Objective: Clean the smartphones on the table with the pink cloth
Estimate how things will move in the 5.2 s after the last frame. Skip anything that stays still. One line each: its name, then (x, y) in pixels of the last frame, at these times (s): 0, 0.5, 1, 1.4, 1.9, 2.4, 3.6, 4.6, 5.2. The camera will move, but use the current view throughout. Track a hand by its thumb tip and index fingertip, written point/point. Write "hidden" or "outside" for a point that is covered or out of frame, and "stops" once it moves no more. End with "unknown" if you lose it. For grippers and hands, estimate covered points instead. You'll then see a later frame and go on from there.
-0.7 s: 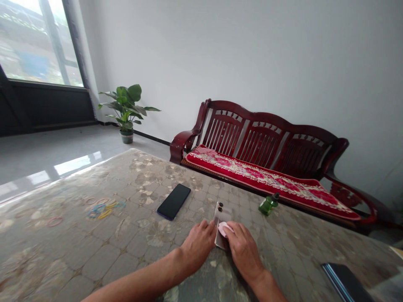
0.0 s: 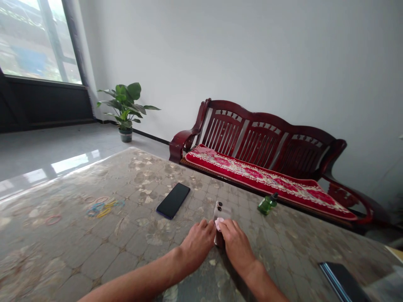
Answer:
pink cloth: (220, 224) (219, 220) (220, 222) (220, 221) (222, 224) (224, 215) (222, 228) (224, 228) (233, 224)
right hand: (224, 229)/(215, 224) (222, 225)/(216, 222) (226, 228)/(220, 219) (224, 227)/(218, 220) (226, 230)/(219, 222) (227, 220)/(220, 218) (226, 235)/(219, 232) (230, 234)/(222, 233) (239, 228)/(230, 221)

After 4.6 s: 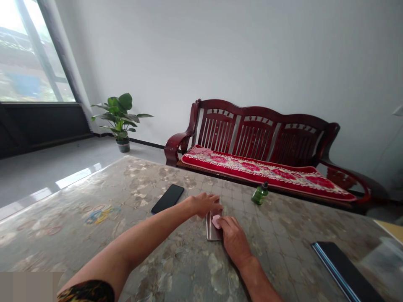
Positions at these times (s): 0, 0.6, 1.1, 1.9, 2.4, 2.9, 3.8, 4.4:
pink cloth: (217, 221) (225, 216) (221, 216) (220, 205) (217, 207) (212, 208) (213, 200) (212, 211)
left hand: (204, 215)/(223, 211) (202, 219)/(204, 206) (204, 240)/(203, 220) (208, 237)/(207, 224) (207, 236)/(212, 229) (210, 236)/(215, 224) (217, 246)/(211, 228) (201, 231)/(202, 216)
right hand: (222, 226)/(215, 226) (230, 219)/(222, 214) (227, 220)/(219, 215) (223, 209)/(217, 207) (221, 210)/(215, 209) (218, 210)/(211, 212) (217, 201)/(210, 200) (217, 215)/(210, 216)

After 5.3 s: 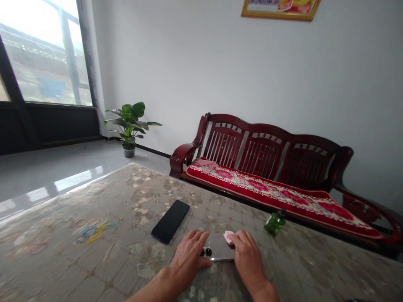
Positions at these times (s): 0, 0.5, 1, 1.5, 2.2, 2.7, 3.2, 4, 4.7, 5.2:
rose-silver smartphone: (218, 247) (217, 246) (217, 246) (221, 250) (220, 251) (227, 252) (240, 266) (250, 282) (248, 284) (250, 286)
pink cloth: (229, 237) (219, 234) (227, 233) (238, 244) (238, 262) (235, 239) (253, 250) (275, 261) (270, 260) (257, 291)
left hand: (208, 262)/(212, 237) (208, 261)/(213, 234) (208, 260)/(214, 235) (208, 262)/(213, 240) (206, 262)/(214, 244) (209, 259)/(219, 249) (225, 263)/(226, 261) (236, 274)/(238, 257) (228, 300)/(240, 261) outside/(241, 265)
right hand: (235, 242)/(224, 240) (224, 238)/(217, 239) (233, 237)/(223, 235) (246, 250)/(235, 245) (246, 268)/(235, 261) (236, 241)/(231, 239) (254, 255)/(250, 248) (275, 265)/(272, 257) (272, 265)/(267, 258) outside/(253, 296)

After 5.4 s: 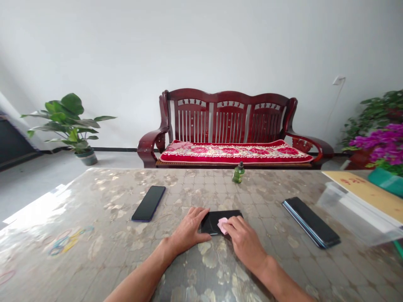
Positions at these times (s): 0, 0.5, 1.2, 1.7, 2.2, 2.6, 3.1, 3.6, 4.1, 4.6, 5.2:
pink cloth: (223, 225) (220, 225) (212, 217) (209, 219) (217, 230) (222, 228) (224, 229) (239, 211) (239, 215) (219, 213) (214, 214)
right hand: (228, 230)/(221, 228) (225, 230)/(216, 227) (216, 222)/(211, 224) (213, 225)/(208, 228) (221, 235)/(217, 239) (227, 233)/(219, 231) (231, 235)/(222, 232) (243, 216)/(236, 215) (245, 219)/(235, 218) (225, 218)/(219, 219) (219, 218)/(214, 220)

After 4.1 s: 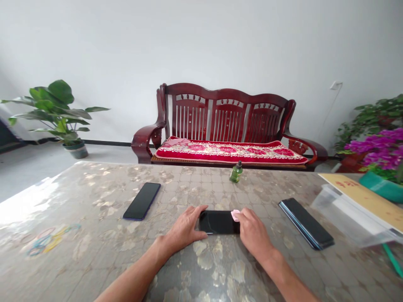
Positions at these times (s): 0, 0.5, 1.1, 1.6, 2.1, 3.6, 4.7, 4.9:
pink cloth: (236, 215) (216, 213) (210, 213) (205, 217) (219, 219) (217, 224) (218, 222) (224, 215)
right hand: (242, 219)/(232, 217) (221, 217)/(215, 218) (216, 217)/(210, 219) (210, 221)/(205, 222) (223, 225)/(216, 223) (223, 229)/(215, 228) (225, 226)/(218, 224) (226, 220)/(220, 218)

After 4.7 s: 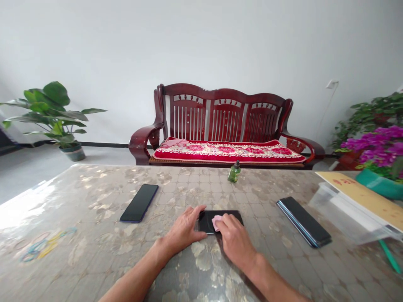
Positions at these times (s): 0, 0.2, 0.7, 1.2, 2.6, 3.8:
rose-silver smartphone: (220, 221) (219, 219) (216, 212) (221, 214) stops
pink cloth: (217, 222) (222, 215) (217, 196) (219, 207) (225, 210) (224, 214)
left hand: (201, 233)/(206, 209) (204, 234)/(207, 215) (206, 232)/(208, 224) (215, 234)/(221, 233) stops
right hand: (223, 226)/(216, 225) (225, 220)/(218, 218) (215, 202)/(216, 193) (223, 210)/(217, 209) (232, 212)/(223, 212) (230, 216)/(221, 217)

